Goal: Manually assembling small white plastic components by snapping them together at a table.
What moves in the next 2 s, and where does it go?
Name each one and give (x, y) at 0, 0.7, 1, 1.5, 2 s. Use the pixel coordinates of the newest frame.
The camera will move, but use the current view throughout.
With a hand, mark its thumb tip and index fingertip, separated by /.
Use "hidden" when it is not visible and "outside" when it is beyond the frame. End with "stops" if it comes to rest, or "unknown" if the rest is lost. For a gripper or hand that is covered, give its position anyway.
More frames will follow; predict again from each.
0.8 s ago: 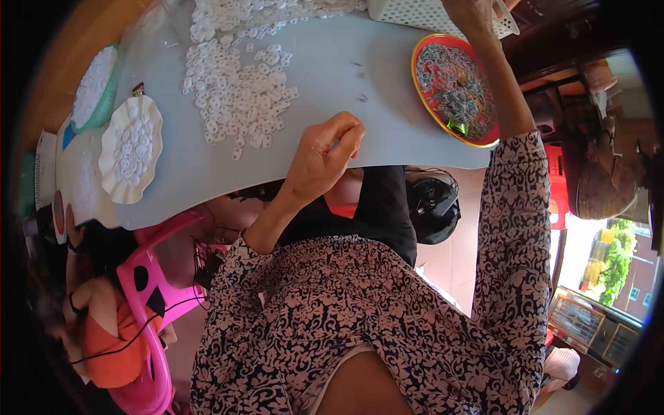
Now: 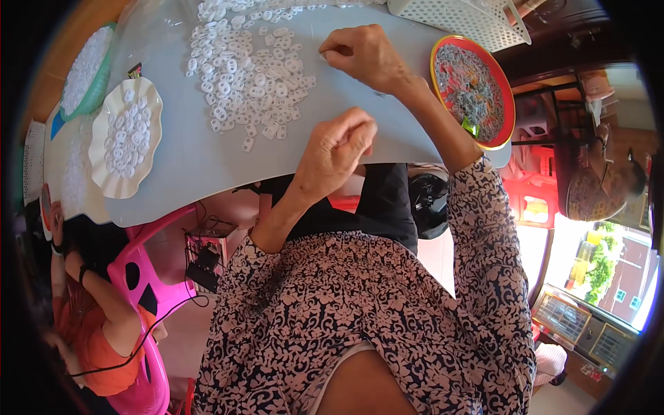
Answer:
small white plastic component: (323, 56) (351, 89) (352, 95) (352, 113) (355, 114)
left hand: (372, 129)/(371, 139) (348, 94)/(351, 95) (341, 91)/(349, 101) (352, 112)/(348, 121) (352, 111)/(350, 121)
right hand: (331, 54)/(325, 49) (363, 92)/(355, 91) (361, 101)/(357, 96) (367, 103)/(364, 104) (382, 52)/(379, 55)

